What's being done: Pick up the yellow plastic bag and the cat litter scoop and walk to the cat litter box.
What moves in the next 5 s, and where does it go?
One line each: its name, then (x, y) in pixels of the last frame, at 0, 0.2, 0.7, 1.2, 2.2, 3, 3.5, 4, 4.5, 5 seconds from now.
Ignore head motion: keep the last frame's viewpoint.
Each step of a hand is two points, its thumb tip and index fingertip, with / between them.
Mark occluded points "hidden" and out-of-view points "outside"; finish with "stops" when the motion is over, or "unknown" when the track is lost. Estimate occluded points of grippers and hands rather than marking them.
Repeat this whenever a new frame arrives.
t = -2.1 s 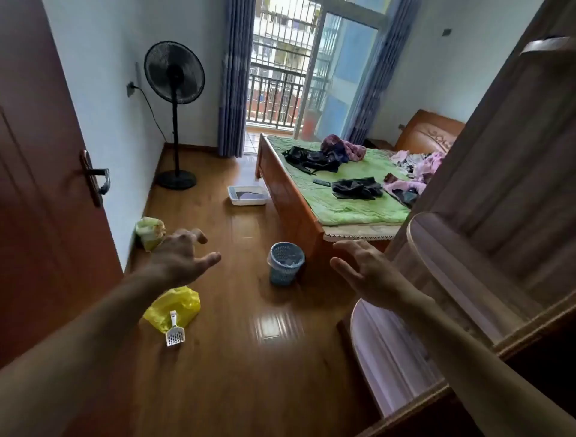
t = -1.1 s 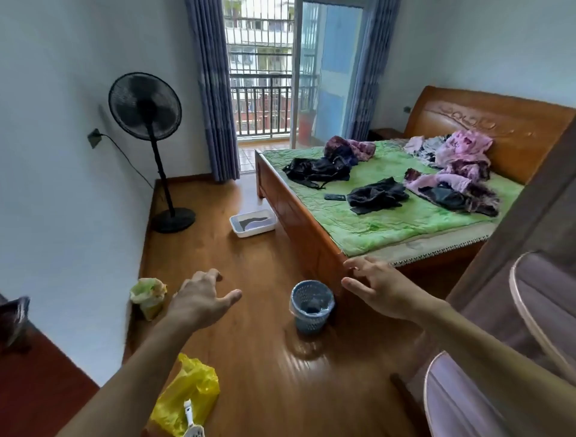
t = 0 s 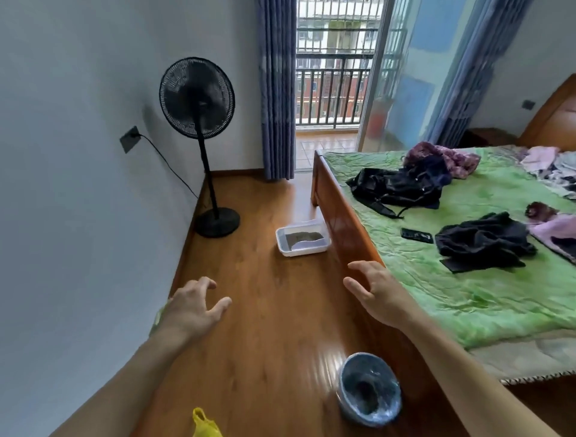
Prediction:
left hand: (231, 296)/(217, 282) (237, 278)/(223, 268) (211, 207)/(202, 203) (121, 224)/(109, 230) (115, 331)/(111, 357) outside outside outside outside outside
right hand: (345, 278)/(348, 262) (334, 255)/(336, 246) (279, 189)/(282, 186) (174, 185)/(177, 184) (88, 276)/(70, 291) (54, 426)/outside outside outside outside outside

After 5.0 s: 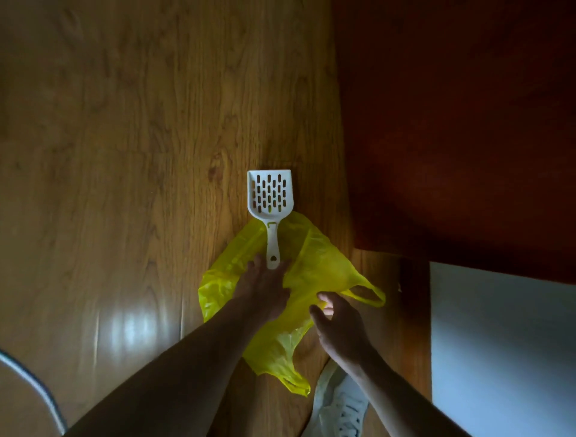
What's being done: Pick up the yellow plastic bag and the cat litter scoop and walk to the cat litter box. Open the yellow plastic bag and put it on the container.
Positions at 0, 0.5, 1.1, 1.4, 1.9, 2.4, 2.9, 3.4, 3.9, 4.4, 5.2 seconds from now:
white slotted litter scoop: (272, 216) (263, 207) (151, 38) hidden hidden hidden hidden hidden hidden hidden hidden
left hand: (290, 288)/(286, 257) (259, 273)/(267, 266) unknown

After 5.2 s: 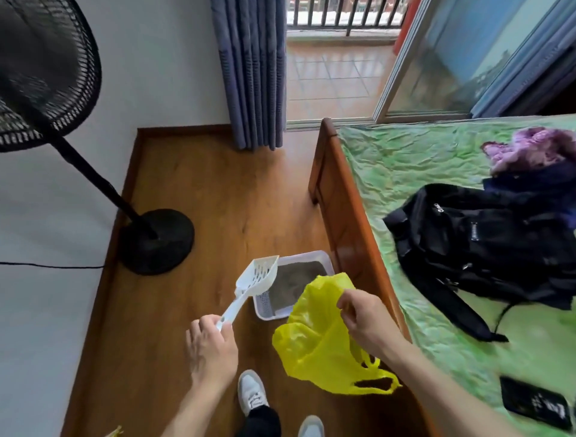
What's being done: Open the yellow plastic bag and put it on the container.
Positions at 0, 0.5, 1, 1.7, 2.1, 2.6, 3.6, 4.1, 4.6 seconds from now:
yellow plastic bag: (324, 341) (285, 299) (295, 301) (296, 309) (293, 317) (272, 329) (262, 350) (259, 356) (249, 357)
white slotted litter scoop: (249, 288) (249, 287) (254, 276) (261, 292) (260, 284) stops
left hand: (222, 320)/(220, 323) (240, 303)/(236, 306) (256, 298)/(251, 298) (280, 289)/(276, 288) (292, 325)/(284, 308) (254, 327)/(259, 326) (236, 330)/(241, 327) (264, 338)/(264, 335) (258, 331)/(253, 333)
right hand: (345, 313)/(338, 309) (310, 297)/(307, 293) (309, 295)/(307, 293) (308, 302)/(304, 299) (296, 305)/(298, 307) (280, 317)/(279, 315) (277, 330)/(278, 335) (265, 336)/(264, 340) (274, 339)/(269, 335)

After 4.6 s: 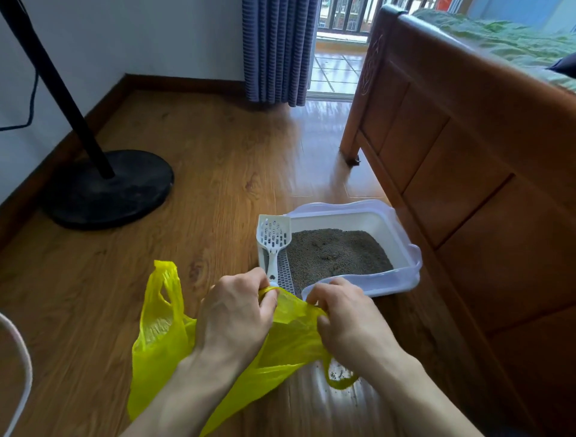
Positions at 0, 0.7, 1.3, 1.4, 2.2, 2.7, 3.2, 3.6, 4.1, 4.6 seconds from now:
yellow plastic bag: (252, 360) (281, 351) (264, 365) (268, 363) (254, 363) (274, 352) (299, 362) (293, 363) (307, 362) (311, 353)
left hand: (280, 287)/(267, 293) (306, 294)/(309, 282) (306, 317)/(305, 303) (297, 330)/(304, 300) (270, 276)/(247, 300) (276, 272)/(245, 298) (300, 291)/(293, 268) (291, 278)/(303, 271) (292, 286)/(291, 288) (300, 290)/(296, 284)
right hand: (319, 319)/(305, 307) (308, 294)/(301, 282) (335, 297)/(327, 293) (337, 294)/(329, 291) (283, 292)/(296, 272) (323, 279)/(313, 271) (316, 275)/(306, 275) (310, 296)/(302, 290) (323, 290)/(311, 292) (322, 295)/(309, 303)

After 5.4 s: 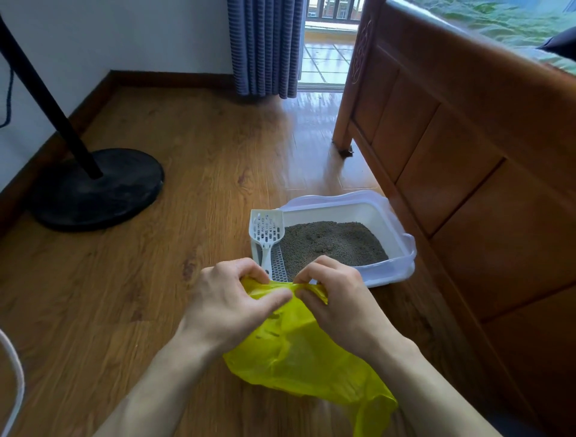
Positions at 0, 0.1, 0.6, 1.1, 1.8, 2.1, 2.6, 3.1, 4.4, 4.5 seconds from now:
yellow plastic bag: (301, 350) (304, 349) (291, 331) (285, 355) (277, 349) (271, 352) (263, 352) (273, 347) (261, 356) (264, 354)
left hand: (288, 292)/(270, 286) (286, 299)/(273, 292) (262, 263)/(260, 280) (292, 291)/(286, 287) (291, 291)/(285, 278) (282, 281)/(285, 284) (266, 269)/(267, 265) (288, 301)/(281, 282) (274, 283)/(268, 289) (273, 281)/(266, 288)
right hand: (295, 290)/(295, 284) (299, 283)/(298, 284) (314, 281)/(304, 278) (302, 289)/(290, 282) (305, 285)/(297, 289) (306, 292)/(294, 285) (318, 285)/(304, 281) (308, 285)/(306, 286) (288, 301)/(298, 265) (287, 299)/(299, 268)

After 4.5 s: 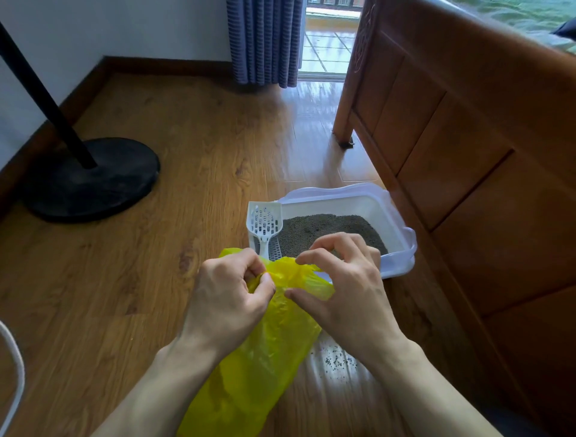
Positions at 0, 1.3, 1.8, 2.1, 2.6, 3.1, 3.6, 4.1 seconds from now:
yellow plastic bag: (259, 351) (291, 347) (303, 345) (280, 340) (301, 326) (304, 322) (304, 331) (293, 318)
left hand: (270, 276)/(262, 283) (279, 270)/(280, 269) (263, 265)/(264, 270) (263, 259)/(262, 268) (248, 261)/(247, 270) (268, 278)/(266, 251) (293, 287)/(288, 278) (270, 266)/(265, 280)
right hand: (284, 294)/(297, 263) (287, 281)/(298, 271) (308, 284)/(313, 270) (295, 314)/(298, 271) (355, 269)/(345, 258) (341, 257)/(337, 261) (322, 264)/(319, 268) (280, 346)/(271, 307)

